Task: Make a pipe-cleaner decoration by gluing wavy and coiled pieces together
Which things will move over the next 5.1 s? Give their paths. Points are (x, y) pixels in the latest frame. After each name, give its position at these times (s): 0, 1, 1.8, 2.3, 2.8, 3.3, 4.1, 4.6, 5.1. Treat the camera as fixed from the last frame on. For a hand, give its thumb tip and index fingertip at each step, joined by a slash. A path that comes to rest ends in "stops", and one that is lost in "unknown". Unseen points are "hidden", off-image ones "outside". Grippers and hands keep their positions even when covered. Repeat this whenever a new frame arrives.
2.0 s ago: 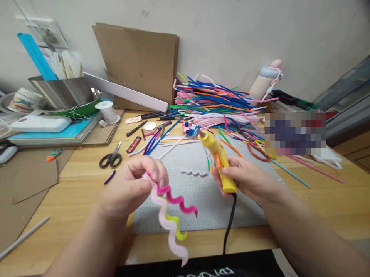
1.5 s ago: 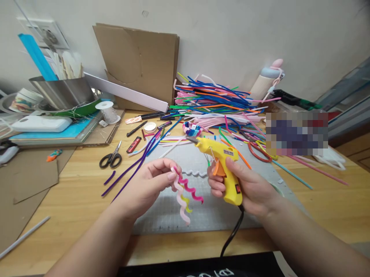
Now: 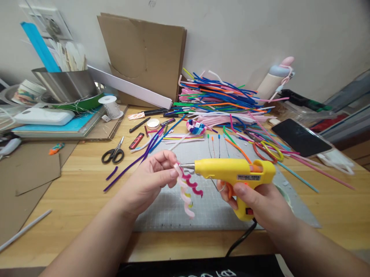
yellow hot glue gun: (238, 174) (239, 174) (251, 166) (205, 195) (215, 203) stops
bunch of pink and yellow wavy pipe cleaners: (187, 189) (186, 188) (180, 176) (169, 167) (179, 176) (183, 179) (193, 196) (193, 199) (194, 196)
white wavy pipe cleaner: (191, 172) (191, 172) (191, 172) (191, 172) (196, 172) (197, 176) (202, 196) stops
left hand: (182, 172)/(175, 166) (181, 171)/(174, 165) (173, 164)/(168, 157) (159, 156)/(154, 148) (170, 163)/(164, 155) (177, 164)/(170, 160) (188, 176)/(184, 170) (189, 178)/(186, 175) (187, 173)/(188, 169)
right hand: (232, 184)/(224, 198) (233, 185)/(224, 195) (247, 172)/(229, 178) (204, 187)/(224, 208) (208, 171)/(203, 173) (196, 165)/(193, 167) (197, 182)/(197, 185) stops

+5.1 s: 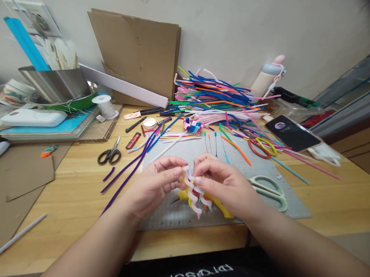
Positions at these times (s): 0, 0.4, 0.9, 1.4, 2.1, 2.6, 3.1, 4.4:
bunch of pink and yellow wavy pipe cleaners: (193, 192) (191, 195) (192, 193) (189, 194) (188, 198) (189, 209) (188, 207) (193, 206)
white wavy pipe cleaner: (199, 192) (199, 192) (200, 194) (199, 194) (199, 195) (200, 208) stops
left hand: (185, 171)/(186, 166) (189, 175)/(186, 172) (189, 174)/(184, 168) (189, 175)/(184, 173) (189, 178)/(186, 176) (194, 189)/(189, 186) (196, 194)/(190, 188) (194, 189)/(191, 187)
right hand: (194, 179)/(194, 184) (194, 182)/(194, 186) (195, 181)/(193, 185) (195, 183)/(193, 186) (195, 185)/(194, 190) (194, 191)/(197, 185) (193, 195)/(196, 191) (191, 191)/(195, 188)

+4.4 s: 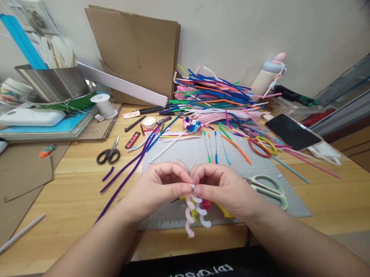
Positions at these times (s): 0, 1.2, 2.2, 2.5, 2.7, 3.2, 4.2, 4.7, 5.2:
bunch of pink and yellow wavy pipe cleaners: (193, 206) (195, 195) (196, 194) (200, 197) (199, 194) (203, 196) (202, 193) (195, 194) (198, 194)
white wavy pipe cleaner: (201, 209) (199, 199) (198, 204) (200, 204) (201, 198) (197, 208) (191, 203) (187, 201) (192, 204)
left hand: (194, 189)/(191, 186) (189, 182)/(187, 181) (184, 168)/(173, 173) (174, 157)/(166, 162) (177, 158)/(177, 162) (191, 174)/(187, 176) (189, 172)/(189, 167) (192, 175)/(188, 174) (190, 175)/(192, 170)
right hand: (191, 191)/(194, 188) (207, 170)/(194, 178) (189, 183)/(191, 187) (189, 180)/(194, 183) (191, 176)/(192, 177) (194, 173)/(191, 178) (193, 173)/(194, 178) (190, 179)/(193, 183) (192, 176)/(194, 183)

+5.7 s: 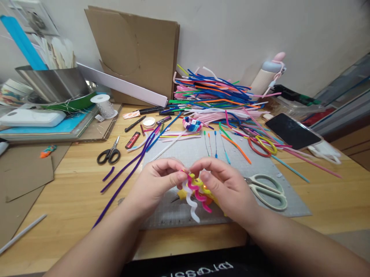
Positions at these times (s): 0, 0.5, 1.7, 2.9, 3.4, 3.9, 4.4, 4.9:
bunch of pink and yellow wavy pipe cleaners: (197, 192) (198, 198) (197, 195) (206, 207) (215, 208) (212, 210) (214, 208) (215, 207)
white wavy pipe cleaner: (191, 202) (190, 206) (195, 201) (198, 218) (212, 221) (211, 220) (212, 219) (216, 218)
left hand: (188, 175)/(185, 175) (187, 176)/(183, 178) (190, 170)/(183, 177) (195, 186)/(190, 157) (180, 168)/(181, 161) (194, 186)/(193, 182) (194, 184)/(192, 180) (196, 190)/(197, 173)
right hand: (199, 172)/(192, 173) (210, 163)/(200, 167) (187, 178)/(183, 177) (190, 186)/(192, 186) (196, 181)/(195, 181) (191, 186)/(189, 188) (193, 186)/(191, 190) (193, 187)/(192, 193)

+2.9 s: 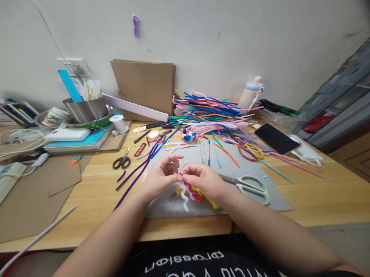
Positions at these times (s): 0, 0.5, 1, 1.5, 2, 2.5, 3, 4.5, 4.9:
bunch of pink and yellow wavy pipe cleaners: (190, 190) (195, 189) (194, 191) (194, 189) (195, 188) (193, 188) (190, 187) (189, 186) (176, 161)
white wavy pipe cleaner: (184, 196) (192, 196) (192, 197) (192, 195) (194, 194) (192, 195) (185, 193) (186, 195) (178, 166)
left hand: (184, 178)/(182, 159) (174, 165)/(175, 161) (183, 177)/(183, 175) (182, 176)/(182, 174) (184, 180)/(185, 169) (183, 177)/(182, 175) (183, 175)/(183, 169) (178, 170)/(176, 170) (171, 162)/(168, 163)
right hand: (180, 177)/(183, 179) (183, 173)/(185, 175) (181, 177)/(181, 180) (181, 176)/(182, 181) (181, 177)/(182, 182) (181, 176)/(182, 177) (182, 172)/(183, 175) (206, 155)/(208, 164) (211, 151)/(211, 160)

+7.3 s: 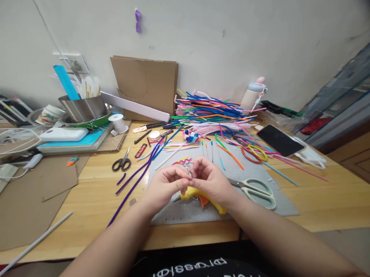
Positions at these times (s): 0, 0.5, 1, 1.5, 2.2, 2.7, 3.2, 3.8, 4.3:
bunch of pink and yellow wavy pipe cleaners: (183, 162) (183, 162) (175, 166) (192, 180) (199, 195) (193, 188) (188, 189) (187, 186) (191, 188)
white wavy pipe cleaner: (187, 169) (187, 169) (189, 176) (191, 185) (193, 200) (185, 191) (183, 193) (185, 192) (188, 193)
left hand: (190, 180)/(188, 181) (167, 162)/(165, 171) (165, 161)/(164, 157) (180, 167)/(180, 166) (186, 173)/(187, 173) (188, 180)/(186, 175) (189, 185)/(186, 181) (189, 185)/(186, 182) (190, 184)/(187, 184)
right hand: (186, 181)/(195, 173) (198, 154)/(197, 157) (176, 164)/(178, 165) (181, 171)/(184, 173) (189, 178)/(185, 182) (188, 180)/(189, 179) (188, 184)/(187, 184) (190, 185)/(188, 184) (191, 184)/(191, 184)

